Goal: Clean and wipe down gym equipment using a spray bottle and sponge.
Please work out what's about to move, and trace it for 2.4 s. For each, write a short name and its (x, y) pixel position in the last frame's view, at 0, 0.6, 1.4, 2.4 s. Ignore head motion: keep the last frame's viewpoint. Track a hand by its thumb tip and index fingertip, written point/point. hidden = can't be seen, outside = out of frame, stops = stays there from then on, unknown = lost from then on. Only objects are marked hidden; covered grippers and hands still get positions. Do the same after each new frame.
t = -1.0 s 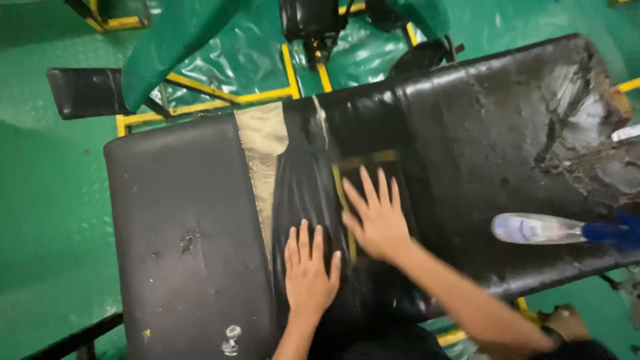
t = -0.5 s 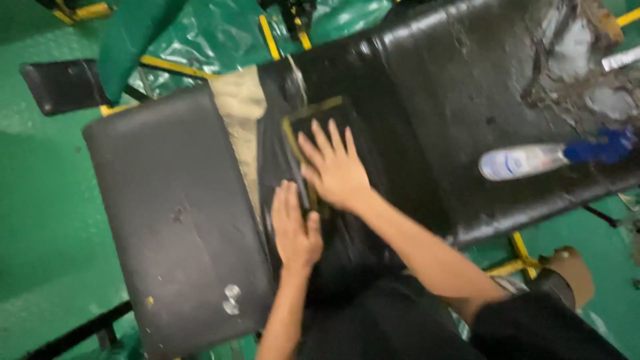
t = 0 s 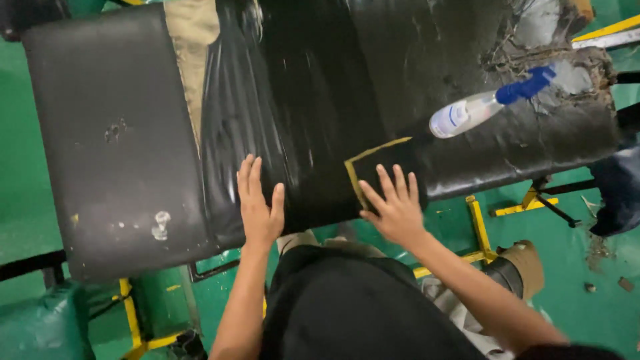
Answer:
black sponge cloth with yellow edge: (386, 177) (375, 195) (291, 82) (379, 183)
left hand: (278, 184)/(257, 159) (277, 190)/(263, 165) (291, 158)/(261, 120) (364, 191)/(346, 167)
right hand: (360, 216)/(362, 183) (384, 215)/(357, 208) (267, 95)/(269, 52) (387, 205)/(416, 171)

